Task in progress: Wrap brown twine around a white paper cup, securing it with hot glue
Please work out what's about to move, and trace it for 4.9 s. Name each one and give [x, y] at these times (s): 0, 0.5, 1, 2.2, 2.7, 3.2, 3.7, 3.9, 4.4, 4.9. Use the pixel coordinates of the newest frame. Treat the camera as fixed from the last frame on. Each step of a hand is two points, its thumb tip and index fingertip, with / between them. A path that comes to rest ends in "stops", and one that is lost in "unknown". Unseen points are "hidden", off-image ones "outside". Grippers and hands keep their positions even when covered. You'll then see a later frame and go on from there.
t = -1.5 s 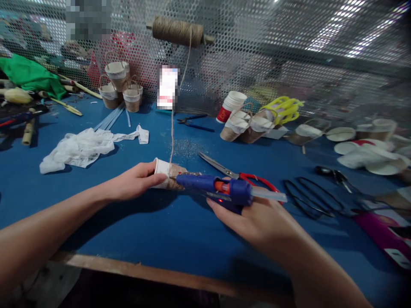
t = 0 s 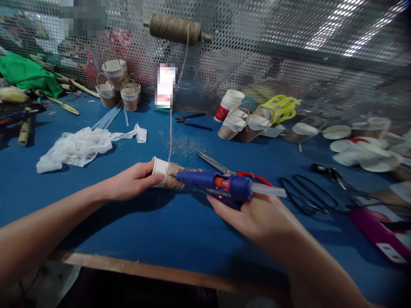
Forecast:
twine-wrapped white paper cup: [167, 175] [168, 175] [169, 176] [169, 175] [169, 175] [168, 174] [170, 176] [171, 177] [173, 175] [175, 177]
blue hot glue gun: [223, 185] [226, 184] [229, 184] [226, 188] [223, 191] [221, 190] [229, 180] [227, 177] [226, 151] [226, 150]
left hand: [167, 175]/[178, 170] [168, 179]/[181, 172] [167, 182]/[181, 175] [166, 182]/[181, 176] [168, 180]/[178, 176] [167, 179]/[179, 176] [167, 185]/[179, 181] [168, 186]/[178, 185] [167, 185]/[179, 180] [171, 188]/[185, 183]
right hand: [217, 192]/[211, 201] [221, 195]/[212, 202] [221, 192]/[217, 203] [223, 196]/[214, 204] [226, 200]/[212, 214] [220, 198]/[213, 209] [220, 190]/[219, 202] [219, 185]/[218, 197] [214, 163]/[219, 167] [221, 145]/[229, 158]

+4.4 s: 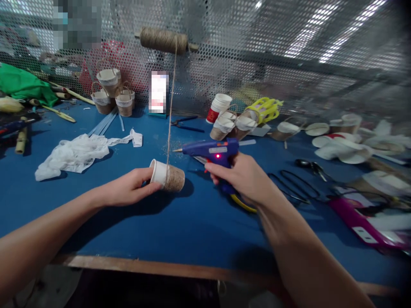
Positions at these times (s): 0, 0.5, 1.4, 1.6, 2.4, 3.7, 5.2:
twine-wrapped white paper cup: [168, 176] [170, 178] [167, 187] [169, 192] [175, 197] [170, 179] [168, 187]
brown twine strand: [169, 141] [169, 141] [188, 149] [187, 149] [178, 156] [172, 149] [165, 114]
left hand: [163, 186]/[174, 180] [166, 188]/[179, 183] [164, 183]/[169, 184] [166, 189]/[173, 192] [166, 201]/[179, 200] [167, 186]/[177, 180] [169, 193]/[176, 189]
right hand: [205, 163]/[210, 166] [212, 146]/[220, 158] [184, 164]/[184, 168] [182, 162]/[183, 166] [174, 168]/[176, 172] [177, 163]/[174, 170] [172, 91]/[164, 86]

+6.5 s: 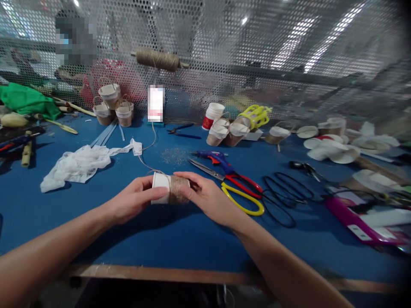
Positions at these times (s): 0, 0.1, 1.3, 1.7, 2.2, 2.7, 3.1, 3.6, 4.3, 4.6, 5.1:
blue hot glue gun: [217, 158] [217, 158] hidden [215, 156] [217, 153] [221, 175] [217, 180] [217, 181] [219, 179] stops
left hand: [170, 188]/[176, 186] [169, 181]/[173, 185] [164, 183]/[170, 184] [167, 190]/[173, 191] [168, 192]/[174, 189] [166, 185]/[172, 182] [166, 184]/[175, 179] [167, 183]/[176, 182] [165, 187]/[170, 188] stops
right hand: [178, 186]/[173, 175] [177, 188]/[172, 175] [200, 161]/[201, 153] [214, 158]/[216, 157] [206, 170]/[208, 174] [207, 190]/[230, 206] [209, 190]/[221, 206] [212, 190]/[215, 206] [215, 187]/[217, 205] [215, 188]/[217, 202] [216, 188]/[215, 202]

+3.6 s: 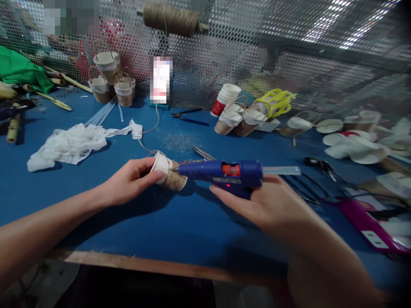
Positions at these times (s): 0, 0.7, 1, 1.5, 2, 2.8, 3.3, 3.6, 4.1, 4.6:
blue hot glue gun: [230, 174] [234, 171] [235, 171] [236, 173] [233, 179] [241, 173] [240, 172] [241, 171] [244, 169] [245, 169]
left hand: [167, 171]/[176, 170] [164, 175]/[170, 176] [164, 176]/[170, 177] [164, 177]/[170, 178] [166, 176]/[174, 175] [163, 178]/[169, 178] [162, 177]/[168, 177] [163, 177]/[170, 177] [163, 178]/[169, 180] [163, 177]/[166, 181]
right hand: [221, 183]/[220, 201] [224, 180]/[223, 199] [225, 181]/[224, 197] [224, 181]/[221, 196] [228, 187]/[216, 197] [222, 183]/[239, 199] [220, 182]/[235, 200] unknown

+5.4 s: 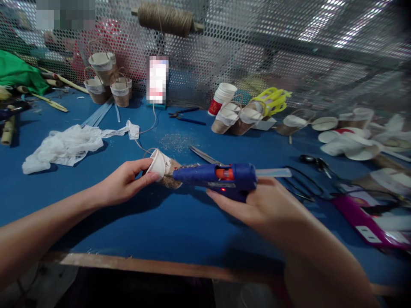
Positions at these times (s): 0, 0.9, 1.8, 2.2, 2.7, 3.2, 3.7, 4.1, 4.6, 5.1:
twine-wrapped white paper cup: [165, 169] [170, 170] [175, 196] [176, 193] [173, 191] [176, 196] [177, 195] [177, 192] [165, 174] [161, 169]
blue hot glue gun: [224, 177] [228, 140] [226, 151] stops
brown twine strand: [149, 130] [149, 130] [151, 158] [174, 146] [180, 144] [177, 150] [175, 154] [173, 157] [159, 144] [159, 144]
left hand: [160, 175]/[166, 175] [159, 179]/[163, 181] [165, 198]/[161, 205] [167, 192]/[166, 198] [167, 189]/[170, 194] [168, 195]/[171, 200] [166, 199]/[170, 201] [164, 197]/[169, 200] [159, 167]/[164, 169] [156, 167]/[164, 161]
right hand: [220, 187]/[212, 195] [216, 152]/[223, 160] [160, 166]/[159, 177] [184, 161]/[186, 161] [188, 160]/[190, 161] [184, 162]/[187, 165] [180, 166]/[182, 169] [177, 170]/[181, 172] [181, 158]/[175, 161] [170, 184]/[170, 160]

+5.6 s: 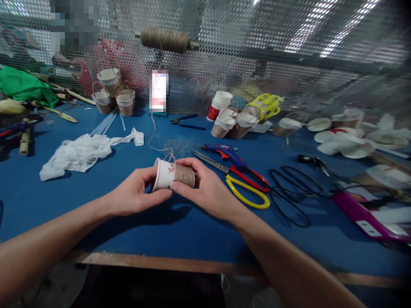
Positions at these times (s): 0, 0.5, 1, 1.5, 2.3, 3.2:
twine-wrapped white paper cup: [174, 175] [174, 176] [175, 188] [175, 191] [173, 183] [167, 174]
blue hot glue gun: [225, 153] [225, 153] [225, 153] [225, 153] [223, 149] [233, 172]
brown twine strand: [165, 150] [165, 150] [170, 156] [167, 164] [160, 155] [160, 155]
left hand: [172, 191]/[178, 179] [172, 191]/[176, 183] [172, 194]/[175, 196] [174, 192]/[174, 197] [175, 197]/[176, 186] [173, 189]/[173, 179]
right hand: [171, 184]/[175, 165] [174, 183]/[176, 167] [177, 176]/[175, 174] [174, 176]/[174, 173] [224, 145]/[224, 142] [210, 186]/[224, 196]

